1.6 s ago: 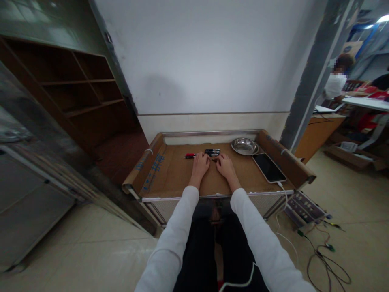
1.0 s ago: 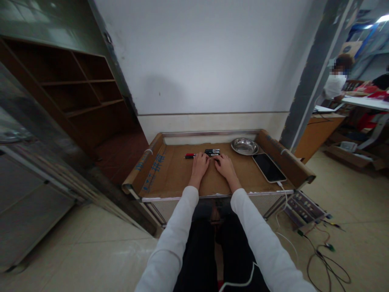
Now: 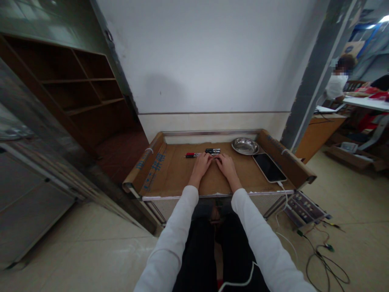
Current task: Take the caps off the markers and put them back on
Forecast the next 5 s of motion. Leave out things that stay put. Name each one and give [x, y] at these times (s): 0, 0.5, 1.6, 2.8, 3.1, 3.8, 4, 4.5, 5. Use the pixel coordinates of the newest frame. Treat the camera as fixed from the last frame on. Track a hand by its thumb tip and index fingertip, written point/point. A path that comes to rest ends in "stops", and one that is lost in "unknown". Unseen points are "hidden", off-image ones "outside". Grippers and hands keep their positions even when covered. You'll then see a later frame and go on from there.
black-capped marker: [213, 157] [213, 156] [212, 159] [194, 157] stops
left hand: [211, 159]/[212, 159] [211, 159]/[214, 155] [213, 159]/[213, 158] [199, 160]/[198, 157] [202, 163]/[207, 161] [210, 165]/[214, 166] [210, 162]/[213, 161] [211, 158]/[215, 157] [211, 158]/[215, 157]

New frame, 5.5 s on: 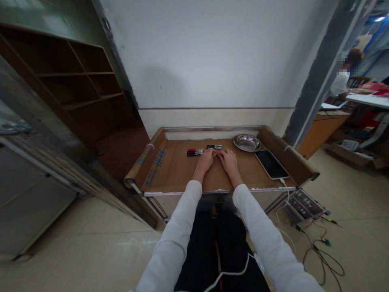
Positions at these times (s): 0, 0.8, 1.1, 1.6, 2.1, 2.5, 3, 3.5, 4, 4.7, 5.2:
black-capped marker: [216, 152] [215, 149] [216, 155] [216, 153] [203, 153] [197, 157] stops
left hand: [212, 155]/[216, 154] [214, 155]/[215, 147] [216, 157]/[214, 151] [213, 156]/[214, 154] [207, 155]/[208, 153] [200, 159]/[200, 155] [199, 157]/[199, 154] [201, 158]/[198, 154] [205, 158]/[206, 155] [210, 156]/[211, 157] [212, 153]/[213, 153]
right hand: [220, 155]/[219, 155] [220, 155]/[218, 155] [223, 154]/[220, 153] [223, 153]/[221, 152] [218, 160]/[214, 146] [222, 158]/[222, 150] [221, 159]/[217, 156] [218, 157]/[216, 149] [217, 155]/[215, 150] [220, 155]/[218, 148] [221, 153]/[220, 153]

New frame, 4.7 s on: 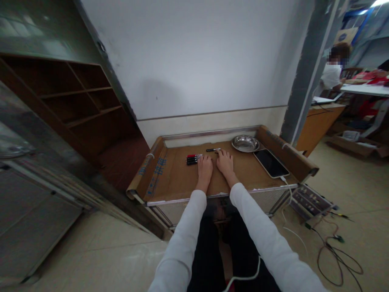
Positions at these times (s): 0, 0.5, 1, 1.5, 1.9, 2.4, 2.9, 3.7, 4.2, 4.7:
black-capped marker: [213, 150] [213, 150] [213, 150] [214, 150] [215, 149] [217, 156] [214, 158] [212, 157] [198, 160] [196, 164]
left hand: [210, 161]/[211, 161] [212, 157]/[213, 157] [212, 156]/[214, 155] [212, 157]/[215, 149] [217, 157]/[216, 148] [219, 160]/[219, 156] [212, 162]/[213, 158] [211, 162]/[213, 158] [200, 162]/[199, 160] [200, 164]/[195, 161]
right hand: [220, 158]/[218, 151] [220, 156]/[219, 156] [219, 157]/[217, 155] [219, 155]/[217, 154] [222, 153]/[221, 150] [221, 155]/[218, 152] [223, 158]/[218, 155] [221, 159]/[215, 154] [218, 163]/[214, 148] [219, 163]/[217, 160]

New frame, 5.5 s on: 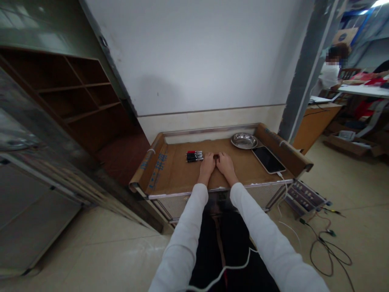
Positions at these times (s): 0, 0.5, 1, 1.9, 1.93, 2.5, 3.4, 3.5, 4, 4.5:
black-capped marker: [195, 161] [195, 161] [195, 161] [195, 161] [195, 161] [213, 155] [215, 151] [214, 152] stops
left hand: [212, 159]/[216, 156] [212, 159]/[216, 156] [211, 159]/[216, 156] [209, 157]/[212, 156] [208, 156]/[210, 155] [212, 158]/[215, 152] [214, 154]/[213, 146] [214, 153]/[213, 147] [209, 151]/[207, 147] [204, 151]/[203, 148]

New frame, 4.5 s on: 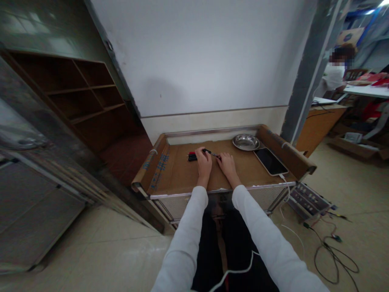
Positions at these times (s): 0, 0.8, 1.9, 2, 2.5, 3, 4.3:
left hand: [206, 152]/[205, 149] [205, 153]/[205, 149] [213, 158]/[214, 157] [214, 159]/[214, 158] [213, 158]/[210, 158] [210, 158]/[210, 157] [203, 158]/[200, 156]

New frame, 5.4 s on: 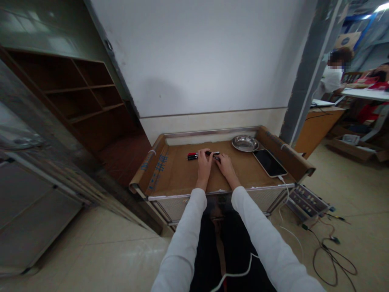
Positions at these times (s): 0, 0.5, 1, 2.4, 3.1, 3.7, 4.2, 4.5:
black-capped marker: [194, 157] [194, 157] [194, 157] [194, 157] [194, 157] [194, 157] [195, 159] [206, 154]
left hand: [211, 153]/[209, 151] [207, 152]/[206, 152] [211, 158]/[212, 158] [207, 158]/[209, 157] [206, 158]/[208, 155] [208, 158]/[209, 158] [196, 160]/[196, 157] [205, 155]/[205, 153]

